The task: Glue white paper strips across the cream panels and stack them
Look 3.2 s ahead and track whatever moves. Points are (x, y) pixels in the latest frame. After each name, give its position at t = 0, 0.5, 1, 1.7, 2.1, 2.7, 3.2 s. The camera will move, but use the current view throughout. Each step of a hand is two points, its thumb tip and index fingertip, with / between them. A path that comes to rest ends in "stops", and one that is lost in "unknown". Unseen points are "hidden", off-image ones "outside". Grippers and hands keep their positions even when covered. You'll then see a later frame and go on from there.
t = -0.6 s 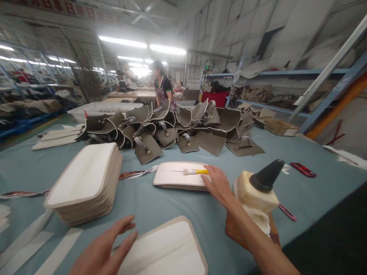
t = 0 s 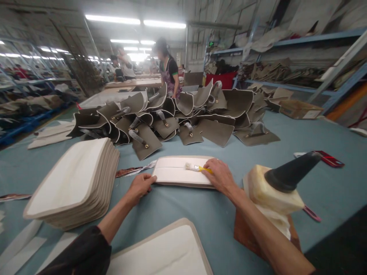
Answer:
yellow-handled glue brush: (200, 169) (197, 165) (171, 164) (160, 162) (168, 165) (209, 162) (222, 161)
right hand: (204, 169)/(205, 169) (202, 165)/(203, 163) (176, 162)/(180, 162) (158, 160)/(164, 161) (171, 157)/(173, 164) (212, 154)/(213, 162) (220, 155)/(221, 161)

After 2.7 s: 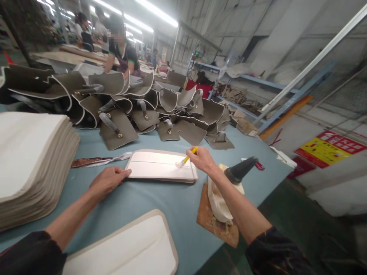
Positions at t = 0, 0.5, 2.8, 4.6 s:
yellow-handled glue brush: (187, 158) (197, 158) (196, 172) (171, 178)
cream panel with beige border: (161, 164) (161, 164) (139, 120) outside
right hand: (189, 152)/(189, 159) (196, 154)/(196, 159) (205, 166)/(197, 170) (172, 273)/(179, 243)

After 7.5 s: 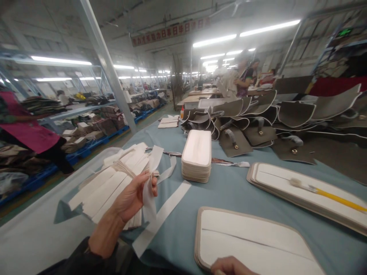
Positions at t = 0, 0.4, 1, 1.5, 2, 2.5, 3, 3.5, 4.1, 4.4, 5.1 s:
white paper strip: (150, 187) (181, 189) (204, 238) (219, 261) outside outside (243, 260) (242, 248) (244, 250) (247, 250) (249, 238)
left hand: (154, 172)/(153, 176) (184, 201)/(178, 206) (202, 254)/(198, 249) outside/(209, 257) outside (223, 271)/outside (203, 240)/(206, 253) (194, 236)/(196, 236) (209, 252)/(206, 231) (222, 271)/(212, 231) outside/(214, 230)

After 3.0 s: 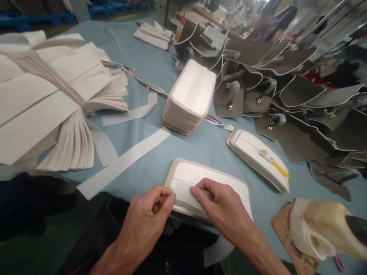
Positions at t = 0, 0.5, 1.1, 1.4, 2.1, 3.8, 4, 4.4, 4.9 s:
white paper strip: (215, 218) (219, 209) (221, 211) (219, 208) (206, 190) (192, 181) (192, 180) (198, 182) (198, 182)
left hand: (174, 195)/(172, 203) (163, 189)/(164, 187) (177, 204)/(178, 185) (184, 215)/(183, 184) (186, 222)/(185, 183) unknown
right hand: (193, 187)/(197, 201) (190, 177)/(192, 188) (189, 177)/(191, 188) (190, 178)/(193, 188) (239, 192)/(245, 204) (248, 192)/(250, 197) (249, 192)/(250, 196) (285, 209)/(271, 198) (225, 215)/(240, 194)

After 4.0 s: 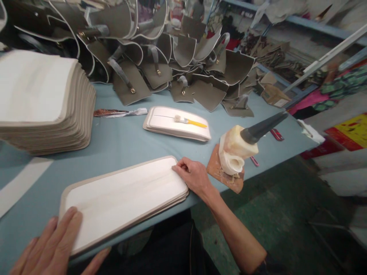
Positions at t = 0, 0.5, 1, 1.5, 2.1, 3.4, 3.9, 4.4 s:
white paper strip: (127, 192) (136, 188) stops
right hand: (175, 166)/(177, 169) (190, 166)/(184, 163) (158, 205)/(164, 176) (155, 210)/(163, 177) (153, 213)/(163, 177) (129, 227)/(127, 196) (157, 188)/(157, 177) (199, 124)/(198, 117)

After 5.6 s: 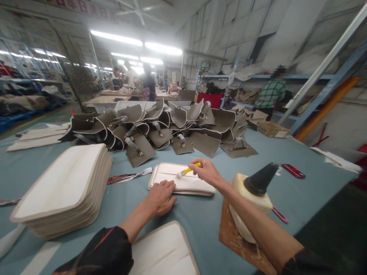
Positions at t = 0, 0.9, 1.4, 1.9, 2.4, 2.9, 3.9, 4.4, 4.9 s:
yellow-handled glue brush: (189, 170) (299, 210) (285, 226) (272, 221) (286, 231) (300, 238) (176, 168) (172, 169) (191, 170)
left hand: (175, 199)/(177, 188) (172, 192)/(175, 182) (173, 196)/(175, 182) (171, 197)/(175, 182) (171, 200)/(175, 183) (172, 203)/(176, 183) (172, 210)/(177, 187) stops
right hand: (190, 164)/(190, 167) (307, 198)/(301, 208) (286, 216)/(282, 224) (270, 212)/(267, 221) (285, 218)/(282, 229) (299, 221)/(299, 235) (178, 160)/(178, 167) (173, 161)/(173, 169) (192, 163)/(191, 170)

